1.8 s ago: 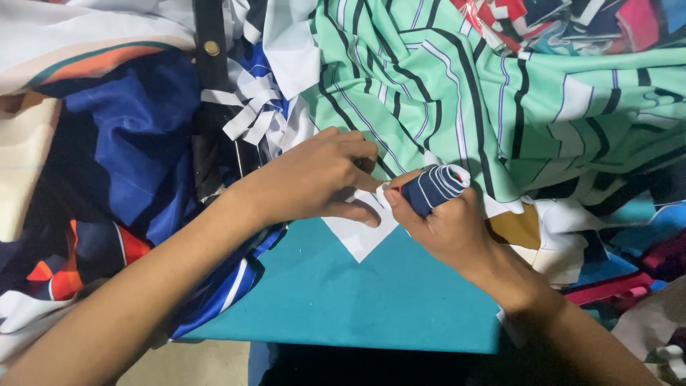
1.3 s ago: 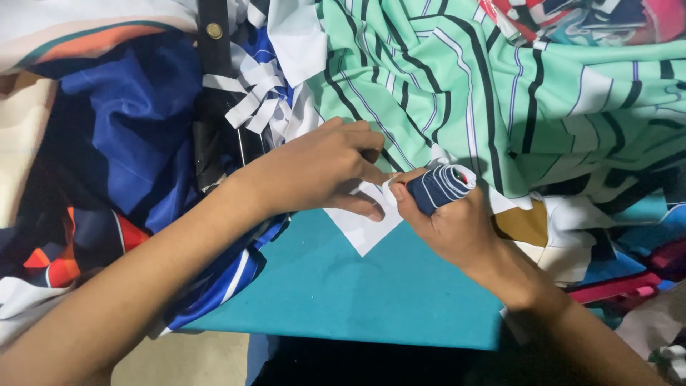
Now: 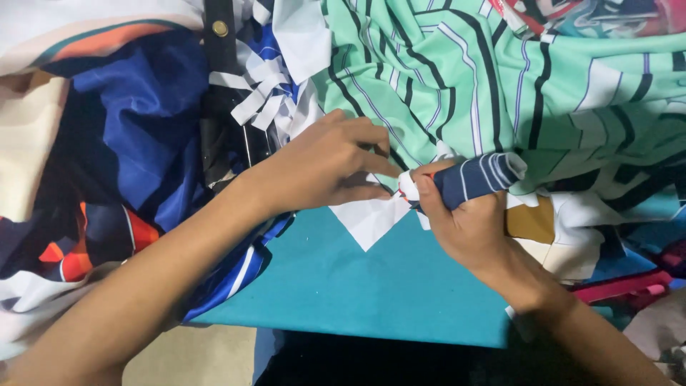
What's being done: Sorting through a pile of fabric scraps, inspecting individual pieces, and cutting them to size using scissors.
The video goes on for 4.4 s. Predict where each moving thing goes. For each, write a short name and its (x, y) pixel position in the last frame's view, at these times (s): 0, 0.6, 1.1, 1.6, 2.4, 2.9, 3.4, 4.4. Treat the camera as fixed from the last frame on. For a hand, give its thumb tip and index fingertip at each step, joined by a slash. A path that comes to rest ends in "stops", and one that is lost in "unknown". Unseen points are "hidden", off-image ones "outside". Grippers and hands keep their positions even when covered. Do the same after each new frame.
thread snips wrapped in navy striped cloth: (456, 182) (438, 188) (437, 190) (436, 191) (437, 192) (437, 193) (443, 194) (442, 199)
left hand: (390, 201)/(397, 181) (384, 207)/(379, 196) (383, 208)/(378, 194) (382, 209)/(377, 193) (380, 209)/(375, 194) (381, 211)/(378, 194) stops
right hand: (422, 177)/(417, 181) (398, 186)/(402, 181) (398, 188)/(401, 182) (399, 188)/(401, 183) (401, 187)/(400, 186) (401, 188)/(399, 185) (405, 188)/(402, 186) (405, 194)/(401, 188)

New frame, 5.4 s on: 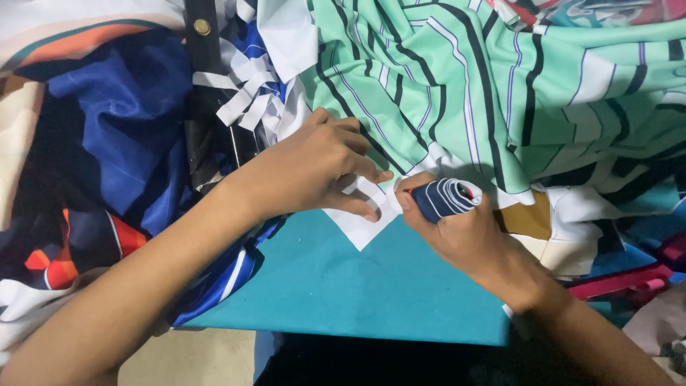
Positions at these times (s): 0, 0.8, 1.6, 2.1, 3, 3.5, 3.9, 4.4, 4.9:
thread snips wrapped in navy striped cloth: (437, 199) (427, 194) (448, 219) (479, 205) (502, 159) (476, 162) (488, 171) (478, 179) (512, 172)
mint green striped fabric with white border: (459, 91) (459, 91) (459, 91) (459, 91) (459, 91) (475, 95) (490, 96) (486, 93) (493, 82)
left hand: (372, 224)/(382, 184) (371, 228)/(367, 195) (371, 225)/(383, 184) (367, 225)/(382, 182) (387, 229)/(344, 195) (373, 232)/(366, 229) (378, 188)/(380, 184) (375, 225)/(388, 219) (388, 218)/(354, 140)
right hand: (401, 195)/(404, 193) (390, 188)/(389, 184) (411, 215)/(408, 205) (437, 207)/(433, 215) (490, 156)/(462, 176) (464, 168)/(450, 133) (419, 207)/(453, 180) (409, 212)/(442, 196) (451, 182)/(477, 194)

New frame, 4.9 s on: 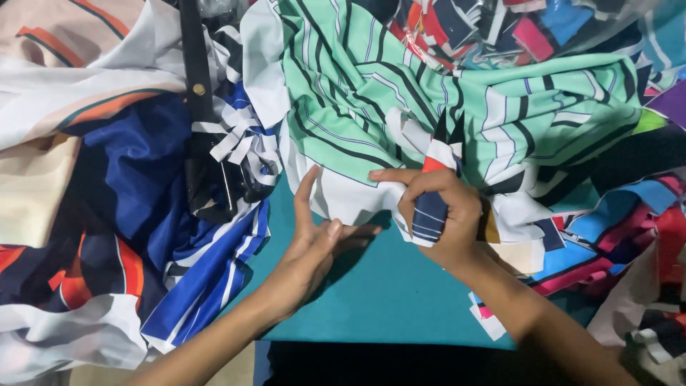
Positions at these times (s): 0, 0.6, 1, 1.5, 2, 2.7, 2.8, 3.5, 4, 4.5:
thread snips wrapped in navy striped cloth: (436, 182) (431, 176) (432, 169) (442, 158) (388, 213) (442, 174) (439, 195) (416, 183) (393, 224) (384, 213)
mint green striped fabric with white border: (424, 116) (426, 117) (419, 116) (419, 109) (414, 116) stops
left hand: (339, 224)/(318, 167) (377, 193)/(370, 174) (366, 201)/(364, 163) (355, 188)/(368, 170) (331, 165)/(334, 136) (335, 182)/(345, 151) (340, 181)/(346, 150) (347, 172)/(352, 156) (338, 171)/(343, 156) (342, 176)/(346, 159)
right hand: (393, 195)/(410, 201) (393, 177)/(399, 191) (398, 211)/(405, 186) (435, 172)/(423, 153) (398, 213)/(374, 199) (420, 177)/(411, 200) (413, 195)/(409, 217) (393, 173)/(390, 211) (393, 210)/(384, 238) (382, 208)/(374, 227)

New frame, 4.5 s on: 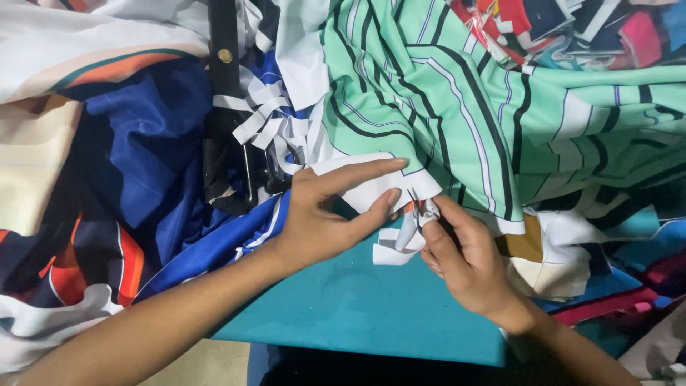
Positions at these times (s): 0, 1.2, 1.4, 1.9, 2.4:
left hand: (390, 177)/(397, 157) (396, 193)/(398, 167) (397, 194)/(398, 165) stops
right hand: (428, 215)/(412, 235) (426, 207)/(421, 246) (426, 207)/(424, 249) (428, 213)/(418, 243) (429, 224)/(412, 217)

